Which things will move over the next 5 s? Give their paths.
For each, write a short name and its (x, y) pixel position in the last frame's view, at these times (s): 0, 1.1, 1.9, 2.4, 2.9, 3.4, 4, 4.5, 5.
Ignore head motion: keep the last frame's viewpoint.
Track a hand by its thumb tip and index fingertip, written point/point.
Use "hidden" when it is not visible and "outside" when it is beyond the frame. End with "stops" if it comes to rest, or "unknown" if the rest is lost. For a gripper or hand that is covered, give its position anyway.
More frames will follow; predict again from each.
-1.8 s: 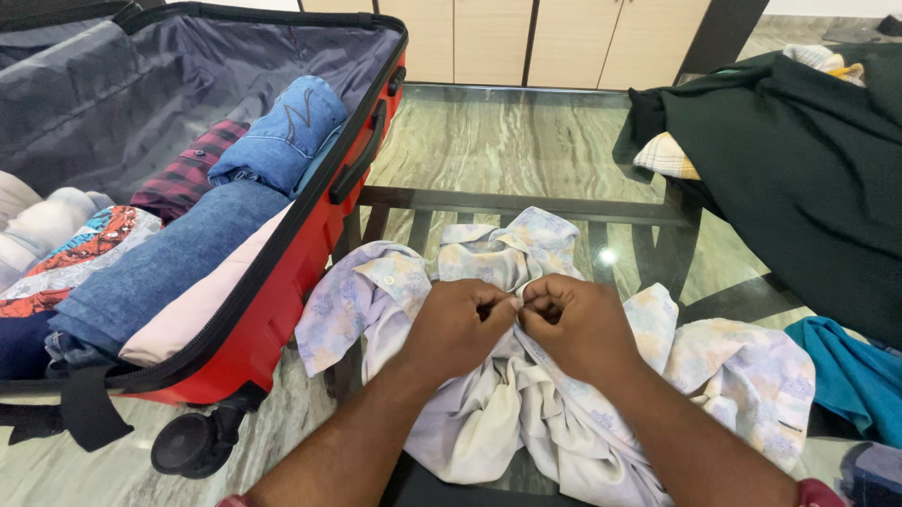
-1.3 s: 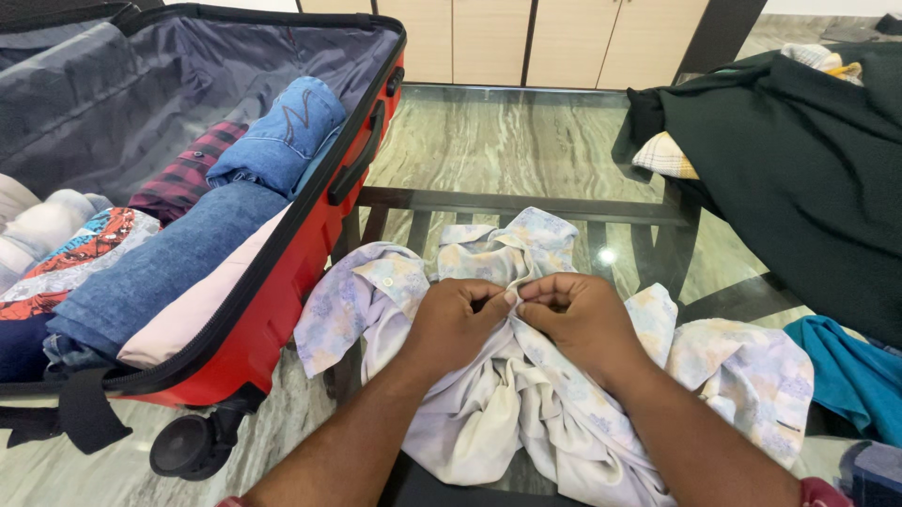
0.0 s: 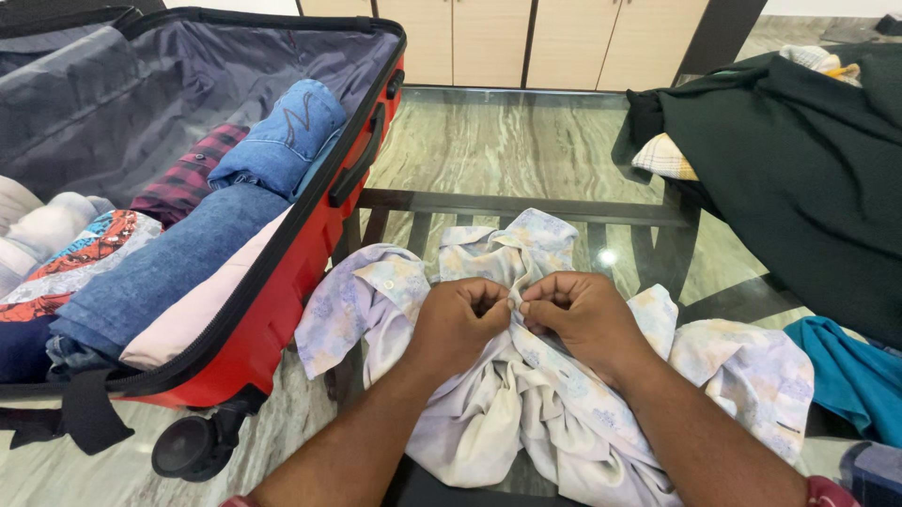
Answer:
pastel floral button-up shirt: (524, 359) (519, 353) (571, 314) (579, 321) (527, 288) (513, 277) (512, 297) (532, 307) (528, 318)
left hand: (510, 306)/(510, 309) (521, 306)/(511, 284) outside/(603, 449) (551, 353)/(559, 302) (501, 318)/(475, 259) (474, 299)/(459, 255) (489, 286)/(477, 274) (517, 300)/(510, 278) (518, 360)/(520, 272)
right hand: (526, 308)/(523, 304) (536, 346)/(544, 314) (623, 282)/(626, 265) (602, 281)/(610, 267) (699, 266)/(698, 223) (714, 322)/(713, 253) (519, 318)/(554, 294) (571, 296)/(586, 275) (527, 293)/(524, 291)

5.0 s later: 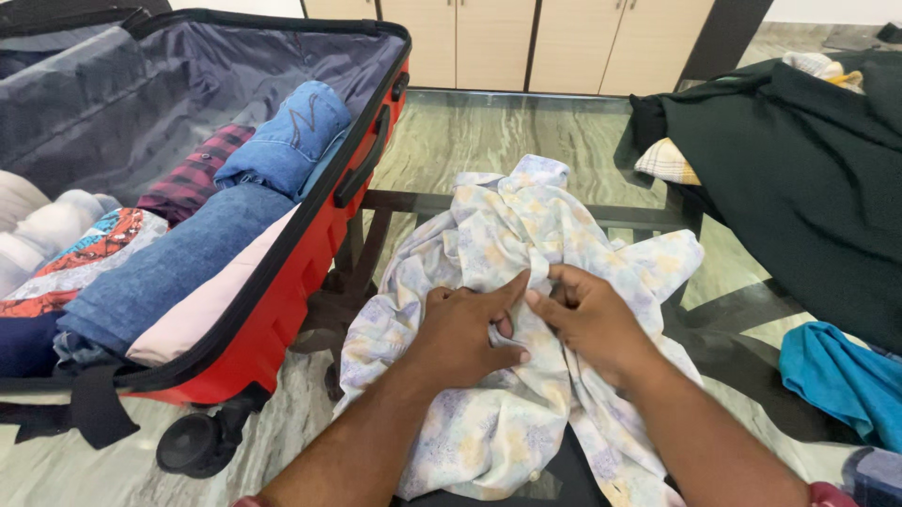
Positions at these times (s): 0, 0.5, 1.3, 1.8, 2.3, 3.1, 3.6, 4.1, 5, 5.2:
pastel floral button-up shirt: (533, 321) (518, 297) (528, 301) (534, 321) (531, 326) stops
left hand: (523, 363)/(525, 274) (477, 296)/(476, 253) (528, 328)/(525, 294) (522, 322)/(525, 312) (525, 317)/(526, 309) (529, 312)/(528, 307) (525, 319)/(522, 312) (520, 318)/(519, 308) stops
right hand: (531, 296)/(528, 294) (533, 320)/(553, 316) (556, 303)/(556, 315) (542, 298)/(540, 296) (533, 316)/(539, 317) (537, 323)/(540, 315) (539, 308)/(533, 307) stops

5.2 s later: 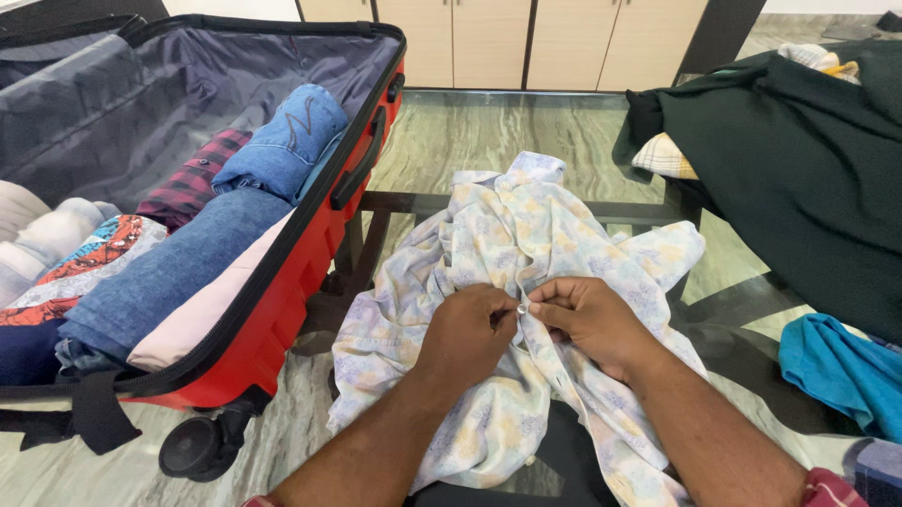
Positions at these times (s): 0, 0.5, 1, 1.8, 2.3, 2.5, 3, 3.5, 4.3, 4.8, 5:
pastel floral button-up shirt: (524, 321) (520, 327) (519, 327) (524, 324) (524, 319) (525, 318) (528, 314) (532, 296) (533, 298) (528, 300) (514, 295)
left hand: (514, 316)/(515, 309) (514, 310)/(518, 311) (514, 304)/(515, 312) (515, 305)/(510, 307) (516, 298)/(524, 305) (513, 295)/(523, 303) (518, 315)/(522, 269) (540, 393)/(524, 359) (516, 300)/(524, 357) (495, 293)/(482, 254) (484, 280)/(479, 255)
right hand: (533, 307)/(525, 308) (525, 318)/(527, 305) (523, 316)/(530, 296) (530, 308)/(527, 305) (531, 304)/(529, 298) (529, 300)/(525, 290) (538, 338)/(548, 311) (570, 274)/(564, 291) (548, 285)/(535, 309) (554, 273)/(528, 292) (503, 365)/(497, 361)

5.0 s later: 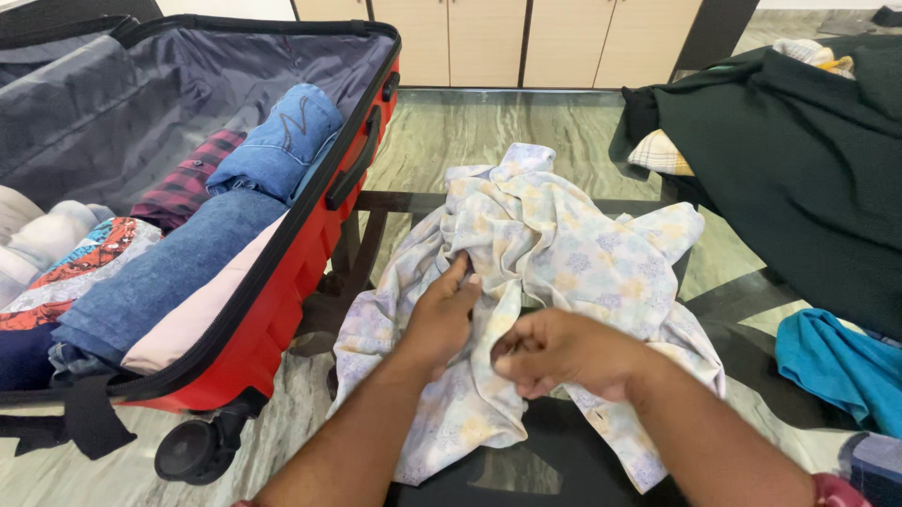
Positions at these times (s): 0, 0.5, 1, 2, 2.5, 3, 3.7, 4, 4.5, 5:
left hand: (480, 279)/(475, 254) (452, 259)/(466, 249) (455, 259)/(451, 238) (500, 347)/(491, 337) (510, 335)/(503, 313) (518, 329)/(508, 312) (516, 327)/(516, 318) (516, 333)/(520, 322) (512, 334)/(509, 321) (508, 327)/(506, 316)
right hand: (499, 364)/(494, 360) (481, 392)/(485, 393) (613, 414)/(581, 382) (527, 311)/(527, 305) (520, 337)/(511, 309) (515, 332)/(514, 317) (522, 324)/(523, 317) (521, 328)/(525, 317) (523, 320)/(520, 296) (527, 303)/(536, 294)

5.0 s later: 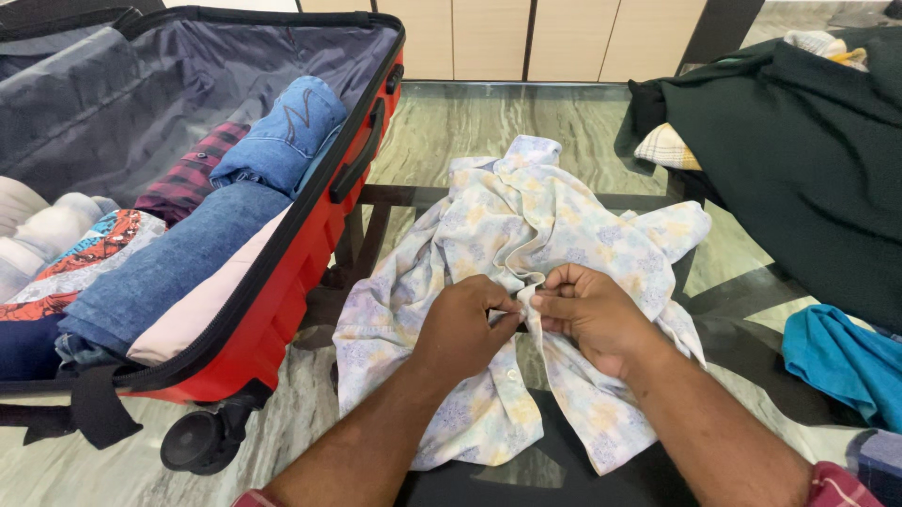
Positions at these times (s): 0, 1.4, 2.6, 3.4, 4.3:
left hand: (518, 322)/(515, 310) (514, 322)/(514, 313) (525, 305)/(531, 316) (524, 305)/(521, 313) (492, 282)/(501, 292)

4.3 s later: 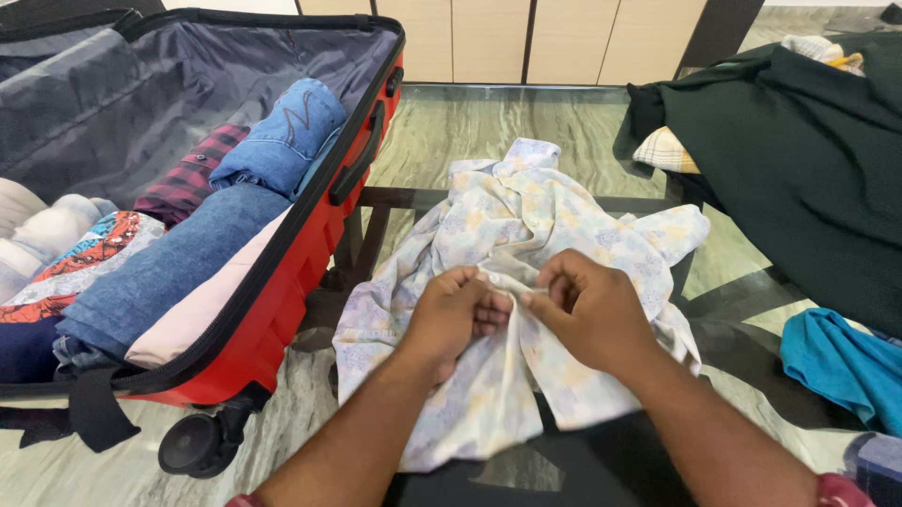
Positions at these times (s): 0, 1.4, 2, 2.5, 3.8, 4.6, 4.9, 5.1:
left hand: (487, 283)/(495, 293) (485, 289)/(481, 278) (485, 285)/(487, 275) (489, 350)/(495, 280) (503, 337)/(495, 322) (502, 342)/(499, 320) (507, 335)/(505, 332) (519, 326)/(514, 325)
right hand: (528, 302)/(546, 293) (536, 311)/(552, 300) (535, 382)/(547, 359) (538, 391)/(524, 346) (514, 360)/(528, 290) (533, 366)/(534, 332) (532, 295)/(528, 311) (544, 280)/(542, 294)

